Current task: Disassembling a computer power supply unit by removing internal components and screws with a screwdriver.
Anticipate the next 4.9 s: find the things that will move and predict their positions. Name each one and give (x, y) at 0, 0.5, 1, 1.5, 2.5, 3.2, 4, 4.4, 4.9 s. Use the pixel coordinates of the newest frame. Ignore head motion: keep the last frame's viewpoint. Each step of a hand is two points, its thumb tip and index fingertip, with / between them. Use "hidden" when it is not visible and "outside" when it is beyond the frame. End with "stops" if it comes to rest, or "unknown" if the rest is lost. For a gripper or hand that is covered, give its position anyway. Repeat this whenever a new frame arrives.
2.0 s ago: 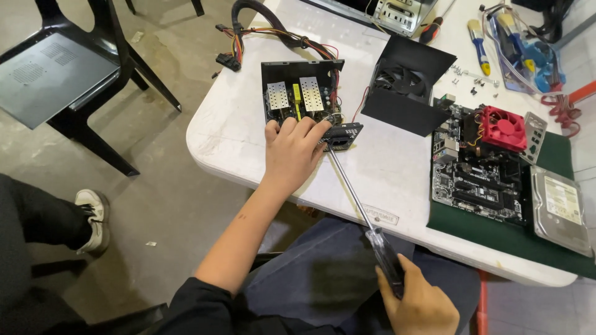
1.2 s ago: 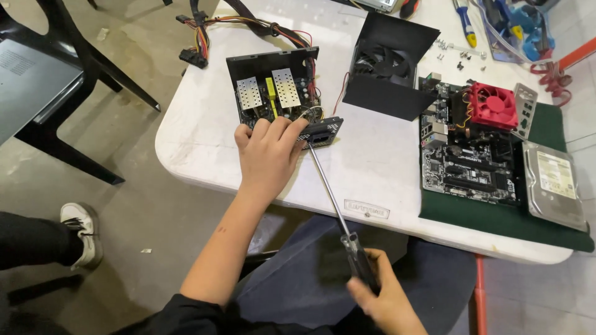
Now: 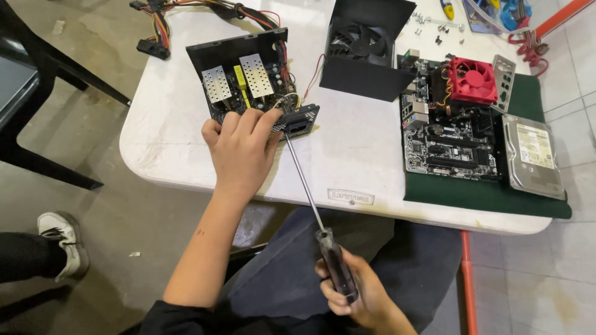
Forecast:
long screwdriver with dark handle: (319, 221) (327, 224) (333, 221) (330, 217) (328, 212) (326, 216) (310, 207) (306, 210) (344, 239)
open black power supply unit with cables: (250, 87) (250, 90) (248, 87) (245, 87) (244, 90) (250, 88) (239, 96) (241, 96) (283, 102)
left hand: (272, 128)/(275, 117) (275, 128)/(278, 122) (275, 131)/(276, 120) (278, 135)/(271, 123) (271, 131)/(269, 125) (272, 135)/(265, 127) (248, 139)/(244, 132) (253, 140)/(241, 134) (307, 151)/(291, 148)
right hand: (337, 258)/(325, 268) (349, 251)/(330, 267) (358, 252)/(343, 251) (338, 257)/(343, 252) (348, 255)/(351, 232) (342, 253)/(345, 230) (329, 245)/(328, 228) (327, 246)/(326, 234) (359, 276)/(362, 257)

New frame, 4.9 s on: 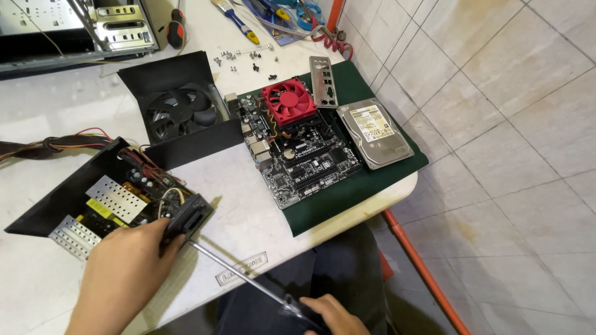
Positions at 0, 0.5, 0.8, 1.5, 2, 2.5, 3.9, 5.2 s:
long screwdriver with dark handle: (272, 294) (292, 286) (309, 262) (307, 260) (305, 259) (307, 260) (325, 237) (317, 228)
open black power supply unit with cables: (119, 212) (138, 219) (145, 224) (150, 219) (148, 218) (149, 217) (147, 220) (143, 221)
left hand: (178, 241)/(160, 249) (206, 237)/(194, 240) (214, 231)/(211, 231) (216, 229)/(215, 229) (214, 227)/(216, 225) (215, 226)/(217, 225) (213, 230)/(210, 235) (210, 230)/(210, 220)
right hand: (300, 326)/(299, 298) (321, 319)/(317, 288) (346, 297)/(340, 268) (343, 293)/(339, 265) (341, 292)/(336, 265) (341, 295)/(337, 268) (364, 259)/(357, 258) (353, 219)/(353, 228)

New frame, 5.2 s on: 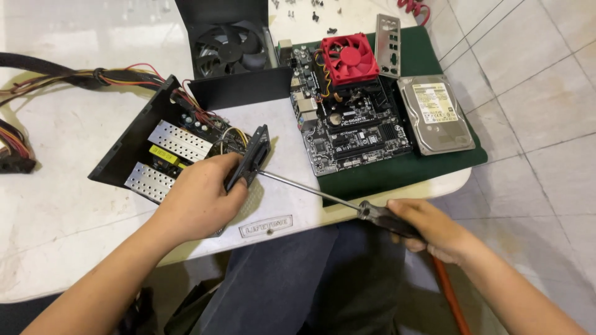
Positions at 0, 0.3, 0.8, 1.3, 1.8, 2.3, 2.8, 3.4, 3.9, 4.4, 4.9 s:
long screwdriver with dark handle: (346, 204) (351, 198) (341, 201) (347, 198) (352, 193) (344, 198) (343, 199) (345, 190) (346, 190) (342, 203) (345, 194)
left hand: (243, 181)/(243, 171) (243, 181)/(239, 183) (237, 179)/(233, 181) (236, 184)/(234, 176) (238, 183)/(235, 182) (233, 183)/(233, 179) (236, 187)/(227, 182) (239, 186)/(240, 172) (241, 186)/(244, 163) (236, 186)/(242, 160) (237, 186)/(245, 158)
right hand: (388, 203)/(385, 212) (389, 223)/(403, 203) (381, 226)/(383, 219) (393, 205)/(393, 212) (388, 217)/(408, 196) (388, 237)/(392, 202) (386, 211)/(384, 226) (389, 211)/(395, 194) (381, 209)/(395, 197) (379, 240)/(373, 218) (384, 216)/(385, 206)

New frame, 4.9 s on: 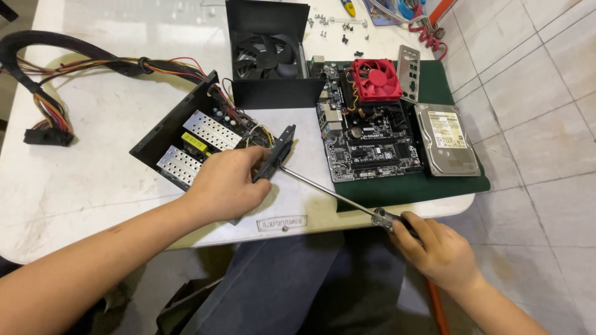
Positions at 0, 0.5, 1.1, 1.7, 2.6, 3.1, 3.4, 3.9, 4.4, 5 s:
long screwdriver with dark handle: (357, 206) (353, 216) (361, 208) (359, 196) (356, 198) (354, 190) (355, 188) (356, 190) (342, 223) (341, 229)
left hand: (261, 184)/(269, 160) (262, 185)/(265, 168) (268, 184)/(273, 165) (267, 182)/(273, 162) (269, 182)/(275, 158) (269, 183)/(274, 158) (268, 183)/(273, 158) (267, 182)/(272, 157) (265, 178)/(272, 162) (264, 179)/(268, 174)
right hand: (391, 231)/(395, 221) (381, 243)/(386, 239) (408, 235)/(402, 233) (378, 227)/(382, 225) (390, 209)/(386, 188) (383, 206)/(382, 184) (384, 206)/(385, 184) (383, 208)/(385, 186) (363, 253)/(369, 230) (370, 253)/(366, 241)

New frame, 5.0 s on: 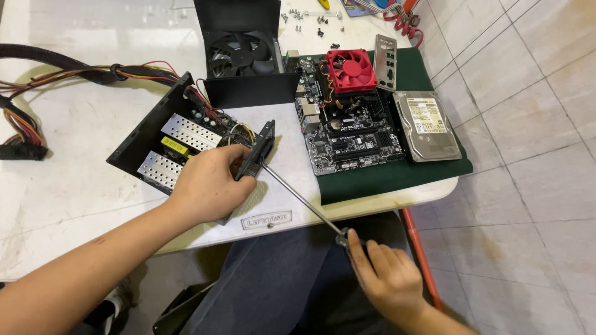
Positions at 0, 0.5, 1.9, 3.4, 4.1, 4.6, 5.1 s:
long screwdriver with dark handle: (328, 222) (334, 222) (332, 212) (338, 220) (340, 207) (334, 214) (339, 205)
left hand: (246, 178)/(250, 174) (244, 181)/(244, 172) (242, 182)/(246, 166) (244, 188)/(240, 172) (238, 191)/(237, 180) (235, 190)/(233, 180) (240, 194)/(238, 181)
right hand: (357, 245)/(352, 233) (361, 225)/(342, 241) (357, 240)/(350, 227) (376, 264)/(380, 237) (380, 231)/(379, 220) (370, 238)/(366, 233) (375, 233)/(379, 215)

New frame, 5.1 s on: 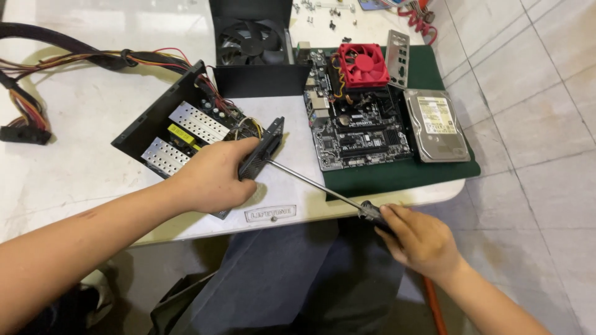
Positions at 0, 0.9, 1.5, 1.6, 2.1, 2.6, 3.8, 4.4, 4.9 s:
long screwdriver with dark handle: (345, 199) (346, 205) (342, 194) (346, 196) (349, 206) (327, 206) (323, 206) (333, 210) (338, 205)
open black power supply unit with cables: (197, 139) (196, 141) (197, 140) (197, 140) (186, 137) (187, 135) (184, 135) (181, 133) (180, 137)
left hand: (247, 183)/(246, 171) (247, 182)/(243, 178) (245, 179)/(253, 160) (245, 179)/(253, 156) (225, 180)/(241, 161) (239, 169)/(236, 143) (263, 146)/(265, 130) (258, 145)/(254, 145) (259, 148)/(254, 148)
right hand: (379, 229)/(384, 211) (376, 231)/(382, 220) (377, 226)/(379, 201) (378, 228)/(380, 202) (370, 248)/(378, 226) (346, 245)/(354, 223) (342, 246)/(351, 225) (356, 244)/(353, 238) (361, 245)/(366, 221)

